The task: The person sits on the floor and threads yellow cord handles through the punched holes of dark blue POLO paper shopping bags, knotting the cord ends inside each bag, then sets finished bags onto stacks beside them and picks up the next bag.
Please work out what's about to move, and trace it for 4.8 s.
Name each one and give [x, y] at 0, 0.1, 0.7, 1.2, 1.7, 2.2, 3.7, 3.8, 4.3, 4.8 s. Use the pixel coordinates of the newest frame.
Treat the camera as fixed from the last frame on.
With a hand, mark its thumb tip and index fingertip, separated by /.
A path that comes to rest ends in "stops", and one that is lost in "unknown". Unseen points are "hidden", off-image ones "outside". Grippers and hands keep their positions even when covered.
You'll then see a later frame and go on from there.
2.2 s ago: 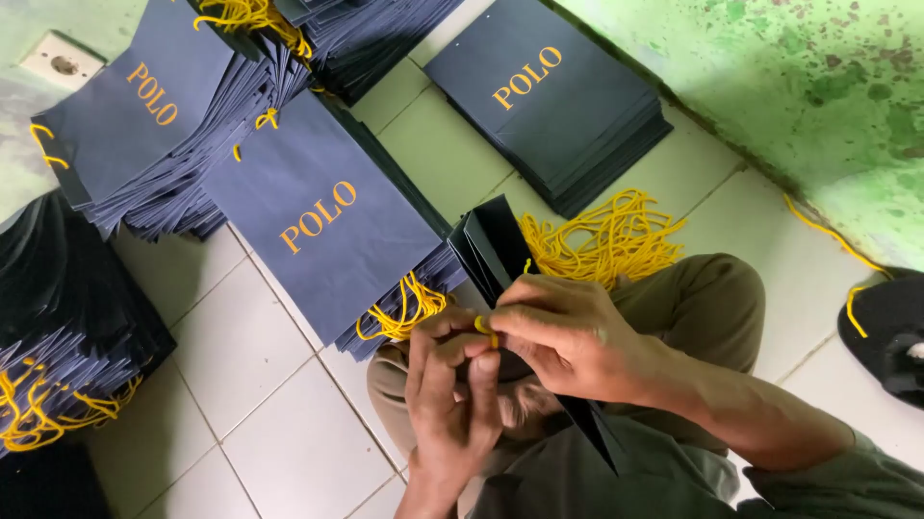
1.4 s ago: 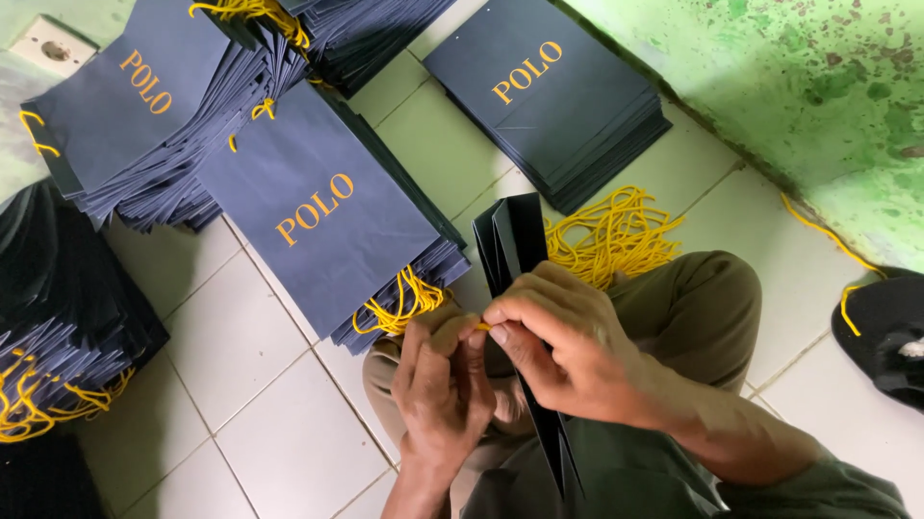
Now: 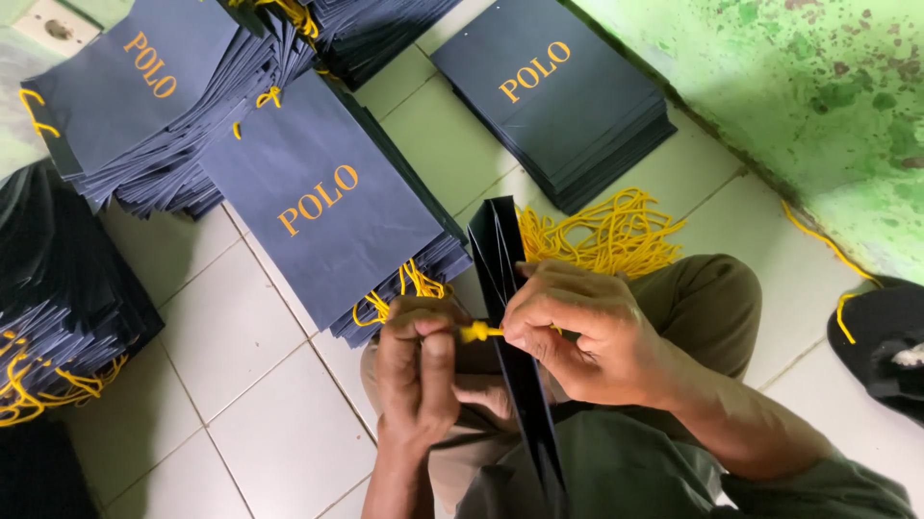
dark blue POLO paper bag: [517, 346] [521, 339] [527, 340] [524, 324] [483, 316] [454, 295] [431, 297] stops
yellow cord: [488, 332] [492, 334] [499, 341] [483, 335] [452, 302] [479, 311] [453, 291] [453, 289] [460, 284] [467, 286]
left hand: [443, 336]/[444, 328] [453, 352]/[448, 301] [483, 352]/[471, 336] [471, 348]/[462, 332] [498, 380]/[487, 369] [397, 373]/[399, 364] [450, 406]/[450, 383] [452, 404]/[452, 382] [464, 408]/[458, 378] [473, 404]/[462, 373]
right hand: [518, 336]/[521, 342] [514, 328]/[519, 334] [528, 340]/[533, 359] [512, 321]/[518, 336] [472, 312]/[485, 291] [522, 315]/[510, 308] [464, 372]/[461, 360] [475, 363]/[462, 358] [472, 362]/[462, 359] [470, 357]/[465, 343]

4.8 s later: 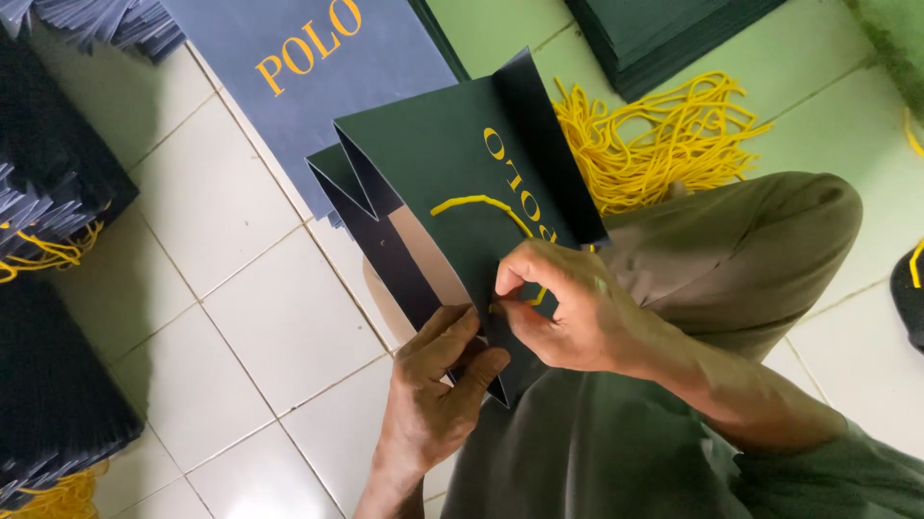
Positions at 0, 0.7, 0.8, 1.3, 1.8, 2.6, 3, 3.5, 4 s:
dark blue POLO paper bag: [459, 216] [477, 215] [482, 215] [489, 207] [500, 213] [532, 202] [532, 216] [503, 215] [492, 239]
yellow cord: [517, 216] [523, 214] [527, 215] [539, 214] [549, 215] [577, 189] [563, 180] [550, 182] [534, 198]
left hand: [506, 358]/[496, 320] [481, 331]/[497, 326] [484, 329]/[497, 319] [490, 315]/[492, 315] [518, 320]/[521, 320] [513, 317]/[516, 295] [459, 278]/[462, 270] [513, 295]/[512, 277] [494, 287]/[497, 268]
right hand: [509, 305]/[508, 291] [505, 312]/[501, 318] [511, 316]/[504, 318] [532, 309]/[530, 291] [554, 290]/[537, 293] [532, 322]/[525, 266] [550, 281]/[547, 278] [527, 285]/[518, 277] [526, 276]/[522, 285]

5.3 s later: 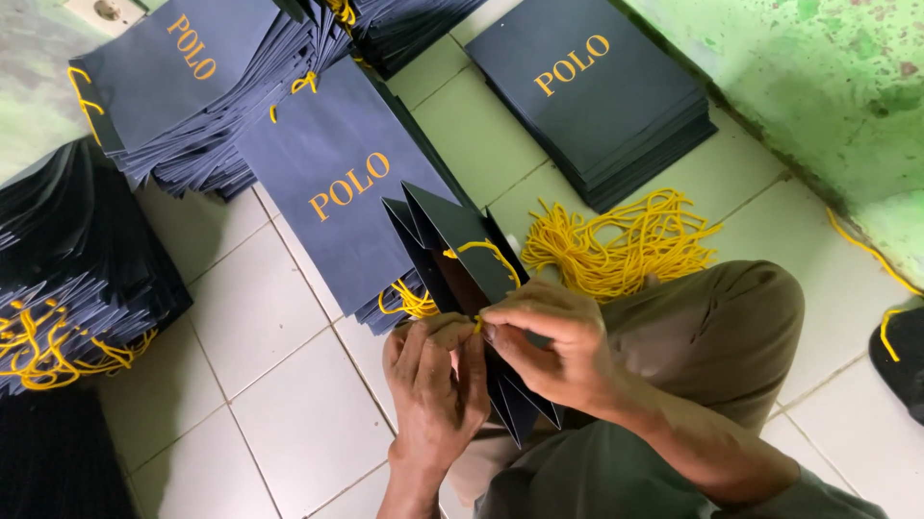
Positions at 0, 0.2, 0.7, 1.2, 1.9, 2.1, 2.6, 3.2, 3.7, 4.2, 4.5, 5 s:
left hand: [476, 337]/[470, 330] [471, 340]/[468, 321] [493, 349]/[491, 333] [494, 358]/[491, 340] [484, 346]/[478, 351] [486, 343]/[482, 344] [499, 351]/[491, 342] [481, 339]/[474, 337] [461, 350]/[454, 358] [491, 361]/[488, 340] [482, 357]/[477, 350] [525, 409]/[475, 334]
right hand: [493, 332]/[483, 316] [490, 332]/[486, 329] [499, 353]/[504, 346] [488, 352]/[489, 350] [493, 349]/[498, 342] [498, 348]/[500, 339] [495, 342]/[502, 327] [489, 341]/[486, 333] [502, 342]/[503, 346] [499, 346]/[508, 348] [501, 348]/[516, 353] [499, 343]/[526, 333]

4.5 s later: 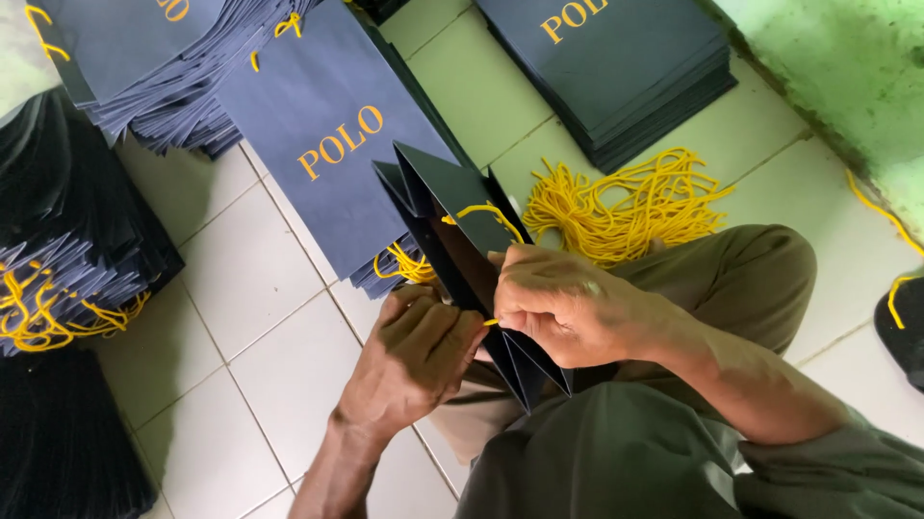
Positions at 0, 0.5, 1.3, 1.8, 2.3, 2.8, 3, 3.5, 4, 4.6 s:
dark blue POLO paper bag: [469, 267] [470, 273] [467, 273] [488, 246] [388, 242] [360, 249] [407, 281] [459, 281] [450, 294] [459, 288]
yellow cord: [505, 222] [500, 231] [544, 264] [546, 182] [331, 168] [314, 253] [308, 279] [390, 295] [377, 316] [386, 314]
yellow cord: hidden hidden hidden hidden hidden [546, 252] [546, 248] [531, 284] [504, 385] [541, 360]
yellow cord: hidden hidden hidden hidden hidden hidden hidden [581, 253] [562, 284] [654, 156]
left hand: [482, 326]/[477, 319] [527, 379]/[475, 302] [473, 352]/[475, 354] [377, 247]/[419, 229] [282, 262]/[288, 230] [301, 313]/[286, 348] [362, 320]/[353, 347] [492, 351]/[487, 336] [474, 363]/[475, 356] [487, 355]/[484, 348]
right hand: [503, 318]/[519, 323] [501, 312]/[530, 301] [576, 298]/[555, 287] [564, 218]/[573, 229] [648, 121]/[649, 117] [561, 245]/[566, 244] [571, 240]/[570, 237] [533, 327]/[531, 313] [497, 348]/[492, 301] [642, 200]/[654, 173]

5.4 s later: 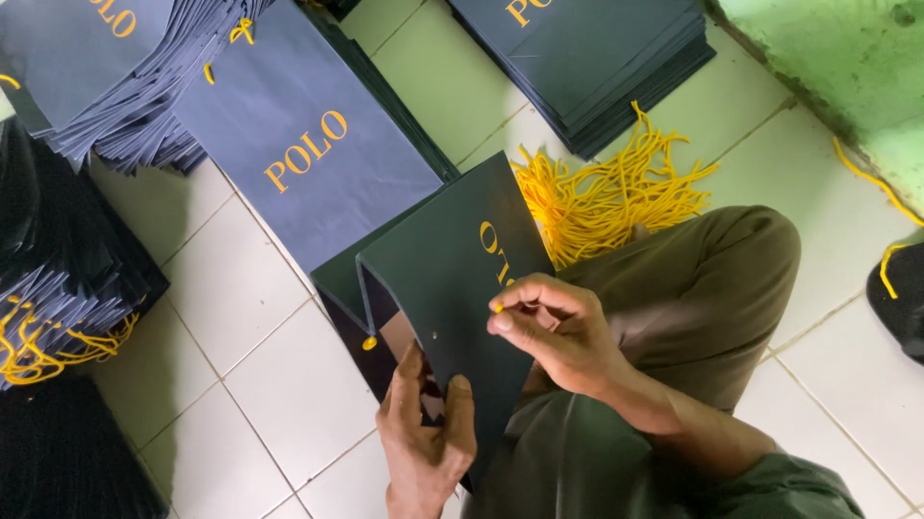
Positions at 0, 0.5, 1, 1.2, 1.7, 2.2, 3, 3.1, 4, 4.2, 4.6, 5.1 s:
dark blue POLO paper bag: [437, 303] [448, 301] [456, 303] [458, 302] [461, 312] [467, 309] [469, 309] [470, 319] [455, 322] [462, 315] [455, 308] [448, 316]
yellow cord: [370, 343] [386, 349] [393, 352] [396, 351] [399, 360] [401, 349] [408, 338] [409, 336] [418, 296] [420, 288] [402, 295] [390, 301]
yellow cord: [501, 304] [472, 350] [473, 348] [477, 350] [533, 339] [535, 316] [538, 280] [463, 344] [450, 306] stops
left hand: [456, 385]/[432, 338] [466, 386]/[451, 345] [478, 399]/[468, 347] [481, 399]/[472, 352] [486, 382]/[492, 365] [499, 353]/[499, 337] [465, 361]/[464, 351] [447, 365]/[446, 351] [423, 328]/[413, 323] [418, 314]/[407, 314] [469, 318]/[466, 309] [453, 311]/[444, 303]
right hand: [502, 327]/[498, 312] [486, 348]/[472, 345] [479, 349]/[476, 347] [491, 348]/[479, 346] [505, 355]/[502, 356] [513, 345]/[509, 347] [501, 345]/[472, 315] [508, 328]/[480, 307] [498, 292]/[483, 293] [491, 304]/[496, 308] [475, 306]/[453, 306] [467, 311]/[449, 305]

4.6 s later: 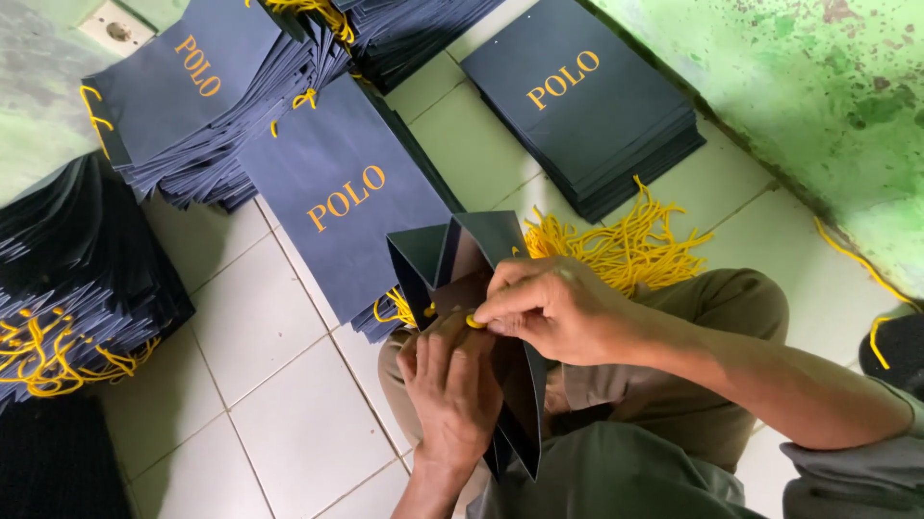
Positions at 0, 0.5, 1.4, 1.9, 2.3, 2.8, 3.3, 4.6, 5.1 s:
dark blue POLO paper bag: [476, 324] [471, 329] [471, 331] [473, 342] [470, 343] [472, 341] [469, 339] [486, 342] [474, 340]
yellow cord: [430, 310] [421, 312] [458, 378] [479, 418] [471, 419] [470, 411] hidden hidden hidden
yellow cord: [475, 321] [475, 323] [481, 324] [482, 340] [487, 339] [487, 337] [484, 335] [485, 329] [483, 338]
left hand: [487, 337]/[486, 326] [475, 328]/[468, 317] [475, 326]/[473, 325] [488, 342]/[477, 335] [490, 343]/[484, 337] [483, 343]/[472, 338] [470, 340]/[465, 343] [483, 337]/[475, 352] [473, 353]/[462, 338]
right hand: [495, 324]/[476, 320] [489, 324]/[475, 315] [491, 331]/[491, 330] [489, 344]/[479, 331] [495, 345]/[491, 335] [502, 334]/[488, 334] [507, 329]/[509, 332] [501, 316]/[500, 321] [497, 321]/[496, 329]

